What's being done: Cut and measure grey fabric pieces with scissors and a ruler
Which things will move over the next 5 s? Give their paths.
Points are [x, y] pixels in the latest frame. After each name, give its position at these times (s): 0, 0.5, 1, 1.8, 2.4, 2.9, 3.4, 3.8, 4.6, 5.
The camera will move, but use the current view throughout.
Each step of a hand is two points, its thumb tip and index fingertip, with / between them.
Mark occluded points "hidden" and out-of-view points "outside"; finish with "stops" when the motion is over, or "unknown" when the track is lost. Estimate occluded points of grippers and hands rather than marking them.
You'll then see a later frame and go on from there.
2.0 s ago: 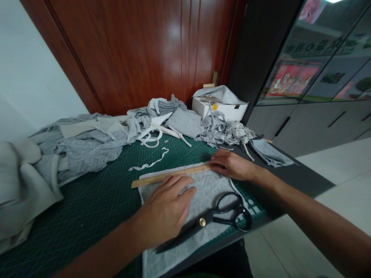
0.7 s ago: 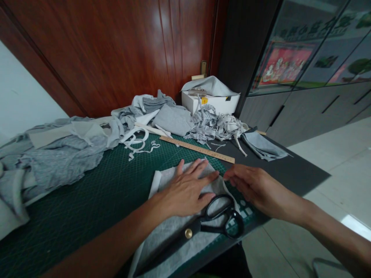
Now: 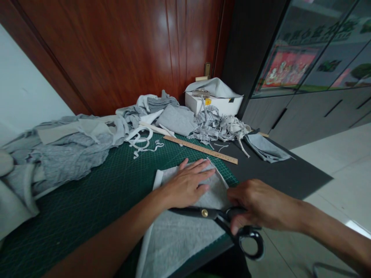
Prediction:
wooden ruler: [201, 149] [201, 149] [201, 149] [201, 149] [200, 149] [212, 148] [215, 177] [215, 184] [218, 182] [220, 182]
black tailor scissors: [213, 215] [221, 198] [219, 203] [137, 200] [138, 187] stops
rectangular grey fabric piece: [183, 224] [183, 224] [183, 224] [182, 204] [176, 197] [173, 195] stops
left hand: [208, 186]/[215, 172] [202, 176]/[202, 170] [225, 218]/[220, 196] [153, 173]/[160, 174] [227, 205]/[230, 181] [235, 214]/[222, 174] [226, 204]/[217, 176] [216, 197]/[215, 168] [231, 198]/[220, 172] [231, 196]/[220, 173]
right hand: [227, 235]/[240, 215] [233, 212]/[247, 220] [225, 192]/[226, 192] [230, 193]/[224, 189] [231, 167]/[231, 158] [235, 171]/[242, 179] [231, 211]/[220, 190] [228, 221]/[220, 211] [228, 171]/[230, 177] [228, 181]/[223, 182]

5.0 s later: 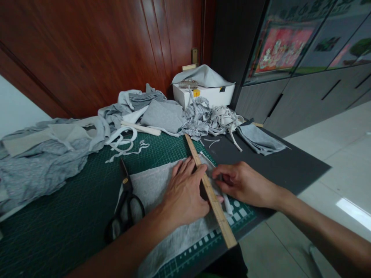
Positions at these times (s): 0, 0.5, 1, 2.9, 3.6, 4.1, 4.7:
wooden ruler: [208, 185] [208, 185] [204, 186] [147, 194] [152, 185] stops
rectangular grey fabric piece: [162, 199] [162, 199] [160, 197] [170, 194] [170, 186] [173, 185] [173, 184]
left hand: [221, 200]/[210, 174] [220, 199]/[210, 174] [215, 199]/[207, 170] [149, 189]/[157, 175] [152, 180]/[158, 168] stops
right hand: [217, 183]/[213, 183] [230, 198]/[228, 197] [216, 178]/[219, 175] [201, 148]/[203, 148] [182, 198]/[181, 186] [210, 197]/[216, 204] [209, 188]/[223, 189]

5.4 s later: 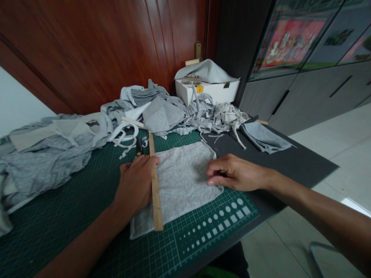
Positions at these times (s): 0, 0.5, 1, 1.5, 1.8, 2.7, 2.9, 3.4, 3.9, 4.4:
wooden ruler: [155, 181] [154, 182] [182, 190] [213, 193] [222, 192] [215, 195] stops
black tailor scissors: [139, 151] [139, 151] [139, 151] [139, 151] [139, 151] [139, 151] [140, 163] stops
left hand: [154, 177]/[160, 165] [153, 175]/[160, 164] [185, 176]/[187, 159] [221, 191]/[204, 163] [233, 197]/[213, 156] unknown
right hand: [207, 186]/[214, 187] [222, 186]/[231, 187] [235, 182]/[217, 171] [232, 182]/[217, 169] [233, 182]/[217, 171] [234, 182]/[219, 171] stops

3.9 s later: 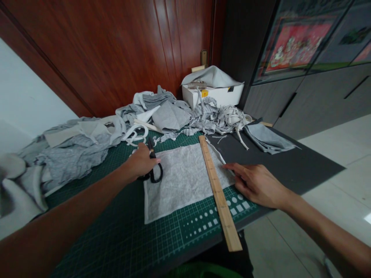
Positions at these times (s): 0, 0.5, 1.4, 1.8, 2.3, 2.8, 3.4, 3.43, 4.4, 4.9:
left hand: [159, 159]/[152, 154] [156, 161]/[149, 153] [171, 164]/[171, 145] [215, 201]/[216, 160] [217, 205]/[211, 163] [220, 204]/[212, 167] [225, 205]/[215, 168] [225, 206]/[215, 167] [161, 155]/[155, 146] [218, 184]/[212, 162]
right hand: [236, 179]/[224, 169] [237, 181]/[223, 169] [226, 186]/[217, 157] [230, 194]/[213, 150] [231, 195]/[210, 146] [229, 194]/[210, 146] [229, 194]/[210, 147] [229, 194]/[210, 146] [232, 189]/[210, 146] [232, 189]/[211, 145]

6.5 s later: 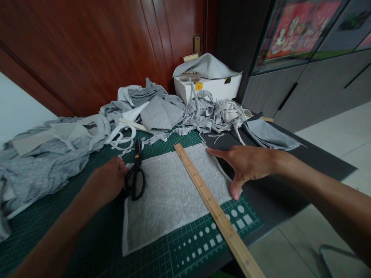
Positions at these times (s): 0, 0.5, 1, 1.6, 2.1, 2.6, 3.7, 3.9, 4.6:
wooden ruler: [212, 204] [212, 204] [212, 201] [218, 199] [218, 198] [220, 205] stops
black tailor scissors: [137, 165] [137, 165] [137, 165] [137, 165] [137, 165] [134, 167] [129, 172] stops
left hand: [127, 163]/[125, 175] [175, 170]/[166, 158] [211, 194]/[200, 163] [213, 191]/[205, 163] [205, 184]/[200, 158] [139, 162]/[130, 168] [138, 166]/[132, 167] [136, 166]/[129, 169] [146, 164]/[139, 159]

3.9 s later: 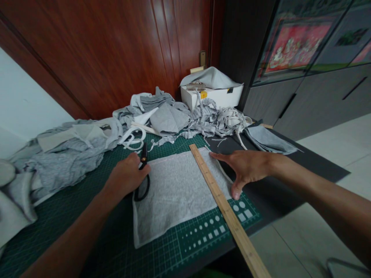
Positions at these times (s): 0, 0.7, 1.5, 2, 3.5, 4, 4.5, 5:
left hand: [147, 164]/[141, 166] [156, 162]/[149, 158] [218, 198]/[211, 165] [219, 198]/[211, 165] [220, 198]/[210, 165] [221, 197]/[211, 164] [226, 198]/[212, 165] [225, 198]/[212, 166]

